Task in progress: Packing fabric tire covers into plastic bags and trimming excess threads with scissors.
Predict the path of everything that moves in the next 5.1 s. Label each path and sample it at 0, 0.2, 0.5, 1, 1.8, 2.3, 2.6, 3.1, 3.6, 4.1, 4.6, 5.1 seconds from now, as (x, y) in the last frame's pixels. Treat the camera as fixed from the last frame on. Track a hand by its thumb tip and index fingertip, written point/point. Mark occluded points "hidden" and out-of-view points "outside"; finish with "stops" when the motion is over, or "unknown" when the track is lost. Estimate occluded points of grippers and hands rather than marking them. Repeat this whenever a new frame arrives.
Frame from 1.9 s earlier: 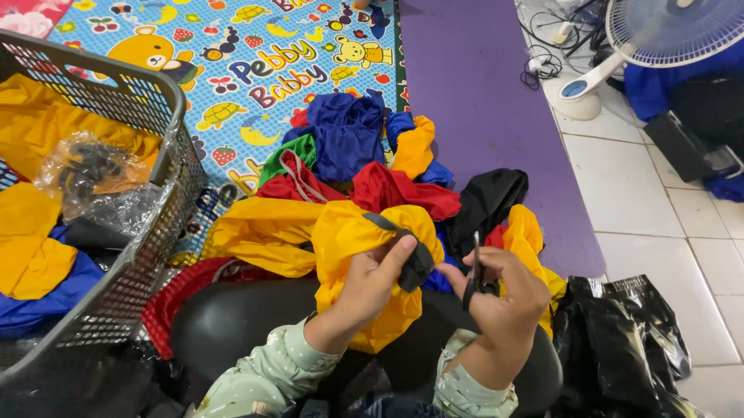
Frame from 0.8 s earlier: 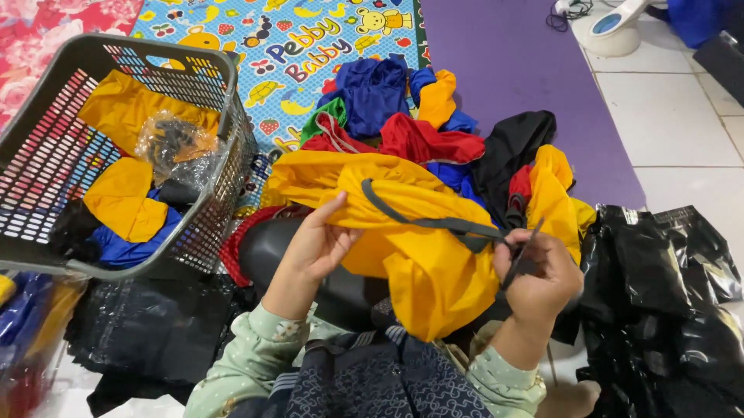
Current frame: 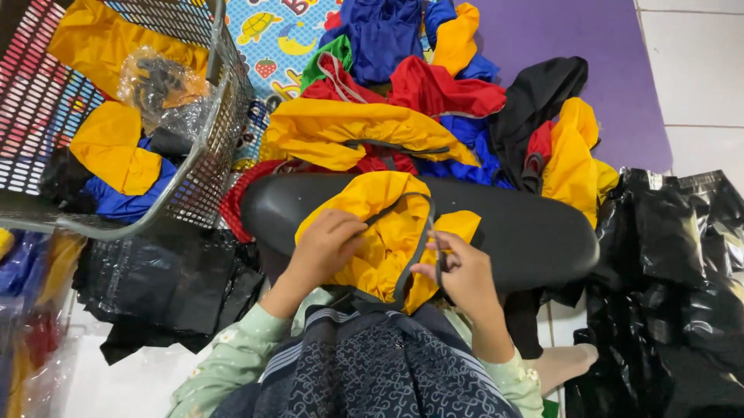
yellow fabric cover with gray trim: (384, 238) (383, 237) (374, 242) (377, 210) (394, 265) (382, 271) (387, 238) (406, 289) (423, 273) (403, 231) (393, 240) (382, 238)
black-handled scissors: (439, 258) (433, 263) (426, 259) (445, 276) (424, 331) (412, 266) (478, 226) (549, 260) (449, 329) (429, 277) (488, 236) (461, 240)
left hand: (362, 235)/(366, 227) (348, 240)/(358, 219) (352, 242)/(352, 233) (321, 228)/(289, 215) (397, 299)/(403, 278) (395, 291)/(408, 283) (331, 254)/(338, 246) (287, 233)/(294, 222) (377, 287)/(404, 279) (381, 265)/(394, 274) (305, 236)/(336, 213) (424, 282)/(414, 276)
right hand: (415, 266)/(432, 236) (408, 267)/(425, 241) (405, 275)/(414, 228) (430, 269)/(422, 256) (401, 320)/(388, 311) (387, 264)/(391, 237) (459, 236)/(464, 212) (516, 268)/(521, 253) (437, 350)/(410, 318) (384, 290)/(413, 241) (452, 244)/(471, 230) (429, 242)/(444, 227)

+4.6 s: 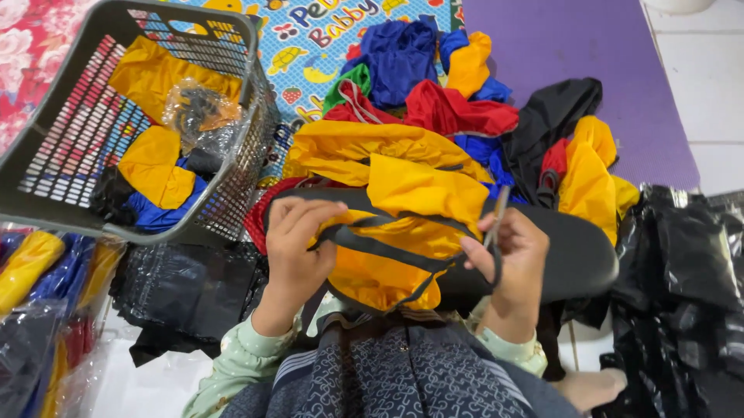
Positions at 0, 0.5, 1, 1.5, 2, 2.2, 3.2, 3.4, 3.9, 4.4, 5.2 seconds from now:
yellow fabric cover with gray trim: (401, 238) (391, 237) (384, 225) (379, 223) (381, 223) (381, 223) (381, 223) (379, 221) (384, 224) stops
black-handled scissors: (494, 236) (466, 238) (447, 283) (438, 271) (438, 269) (435, 266) (434, 262) stops
left hand: (319, 233)/(346, 209) (431, 279)/(421, 274) (397, 251)/(369, 276) (411, 260)/(395, 259) (410, 254)/(389, 258) (413, 257)/(397, 255) (414, 252)/(399, 254) (414, 252)/(397, 255) (416, 254)/(403, 254) (413, 253)/(403, 249) (418, 254)/(410, 252)
right hand: (458, 243)/(477, 230) (435, 240)/(450, 227) (415, 316)/(448, 262) (411, 296)/(448, 264) (412, 295)/(447, 263) (409, 292)/(445, 262) (407, 276)/(441, 261) (408, 278)/(440, 261) (413, 275)/(438, 257) (407, 285)/(437, 260) (423, 263)/(442, 263)

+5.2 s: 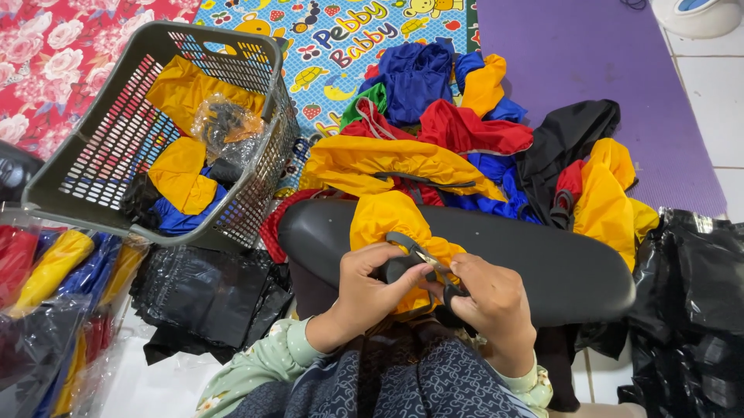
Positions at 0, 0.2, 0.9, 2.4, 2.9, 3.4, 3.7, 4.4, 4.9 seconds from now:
right hand: (435, 276)/(455, 278) (466, 277)/(455, 273) (443, 279)/(467, 293) (427, 297)/(459, 283) (460, 276)/(458, 284) (427, 285)/(463, 290) (467, 277)/(454, 276) (458, 281)/(467, 295) (433, 287)/(449, 274)

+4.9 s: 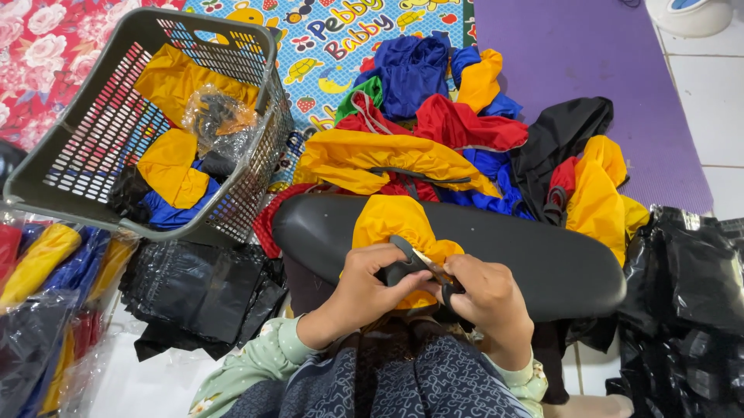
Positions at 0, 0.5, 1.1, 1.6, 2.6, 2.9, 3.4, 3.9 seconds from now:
yellow fabric cover with gray trim: (399, 238) (402, 240) (402, 240) (404, 241) (403, 241) (390, 239) (460, 247) (435, 265)
black-handled scissors: (441, 275) (440, 279) (438, 279) (438, 276) (467, 269) (552, 267) (655, 366) (543, 341)
left hand: (420, 272)/(415, 273) (424, 277)/(418, 276) (431, 274)/(422, 275) (419, 270)/(410, 271) (427, 263)/(396, 276) (351, 200)/(348, 201) (408, 220)/(407, 232) (423, 218)/(423, 209)
right hand: (430, 282)/(446, 270) (426, 287)/(447, 271) (415, 293)/(443, 272) (426, 286)/(446, 278) (433, 284)/(462, 262) (518, 269)/(556, 267) (601, 363)/(644, 374) (520, 334)/(543, 327)

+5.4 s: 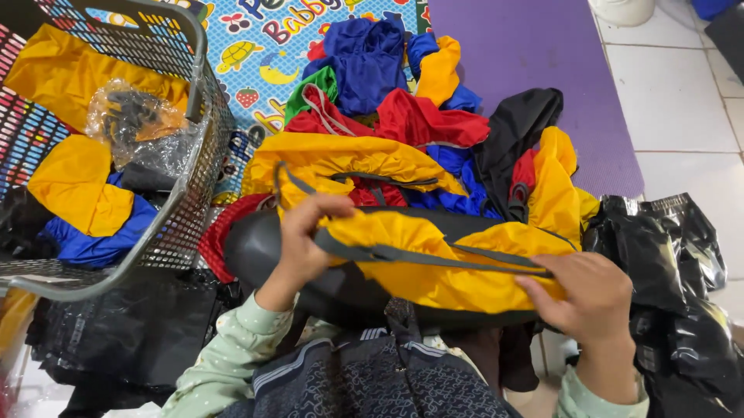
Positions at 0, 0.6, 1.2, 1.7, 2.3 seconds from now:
yellow fabric cover with gray trim: (436, 258) (425, 259) (432, 264) (426, 292) (410, 312)
left hand: (355, 225)/(349, 213) (376, 265)/(384, 260) (403, 266)/(406, 268) (415, 296)/(424, 301) (404, 255)/(420, 258)
right hand: (516, 277)/(536, 261) (469, 298)/(475, 292) (450, 285)/(459, 281) (457, 283)/(469, 275) (462, 257)/(424, 262)

